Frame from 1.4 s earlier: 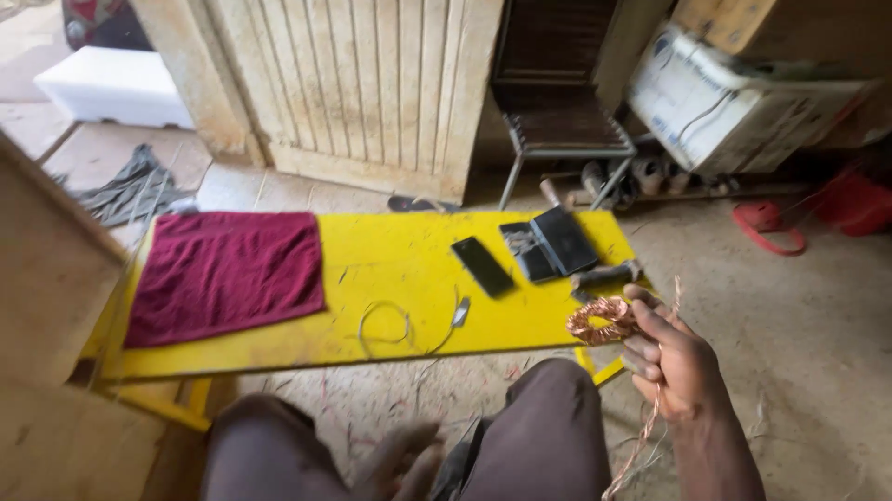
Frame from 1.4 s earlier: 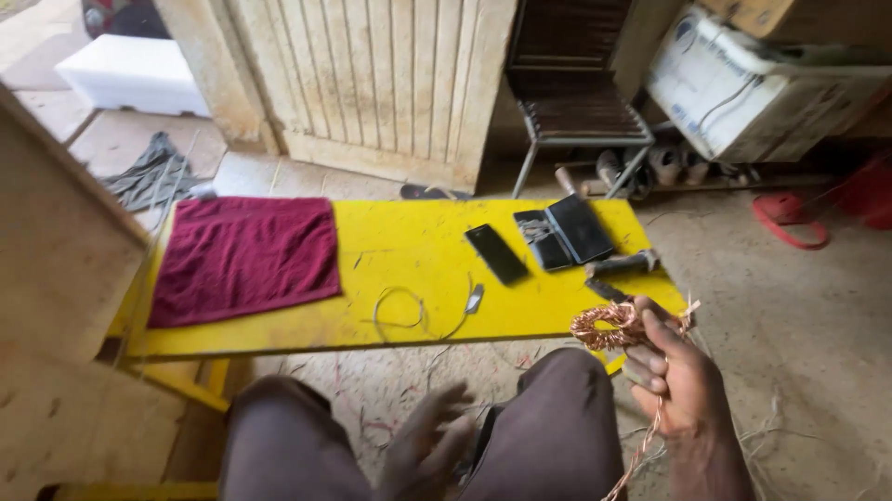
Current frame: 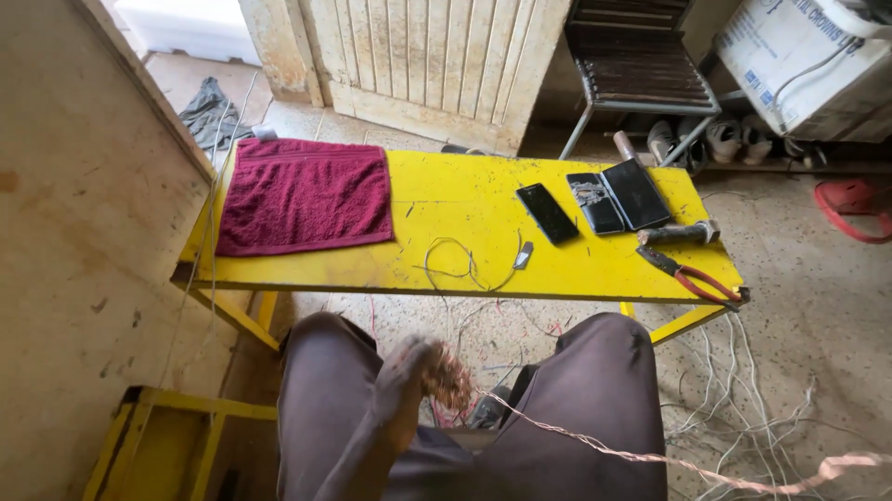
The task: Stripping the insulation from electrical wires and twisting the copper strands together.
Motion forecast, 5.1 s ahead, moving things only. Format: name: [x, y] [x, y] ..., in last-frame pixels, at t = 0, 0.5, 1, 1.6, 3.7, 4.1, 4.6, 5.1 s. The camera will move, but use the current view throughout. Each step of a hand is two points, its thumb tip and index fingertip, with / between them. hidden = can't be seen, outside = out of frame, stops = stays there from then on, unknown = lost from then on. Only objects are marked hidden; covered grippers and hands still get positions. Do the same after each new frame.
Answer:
coiled bundle of copper wire: [446, 381] [476, 448] [463, 415] [442, 372] [453, 416] [490, 454] [495, 443] [457, 413]
left hand: [433, 353]/[424, 369] [491, 407]/[494, 404] [469, 371]/[462, 390] [419, 354]/[412, 318] [444, 355]/[447, 378] [493, 404]/[491, 436] [489, 386]/[510, 387] [432, 362]/[451, 385]

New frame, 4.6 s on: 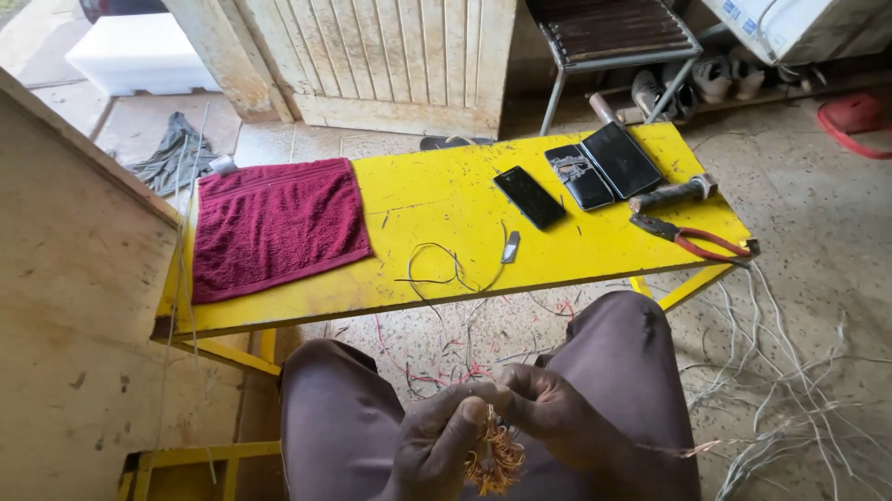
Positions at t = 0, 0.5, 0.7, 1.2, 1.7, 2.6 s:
coiled bundle of copper wire: [493, 461] [455, 429] [431, 418] [445, 398] [412, 391] [406, 382]
left hand: [476, 404]/[502, 397] [421, 379]/[446, 399] [394, 364]/[422, 377] [403, 359]/[430, 374] [359, 356]/[393, 366] [358, 331]/[398, 348]
right hand: [491, 392]/[501, 410] [476, 401]/[472, 391] [718, 407]/[701, 421] [861, 418]/[815, 408] unknown

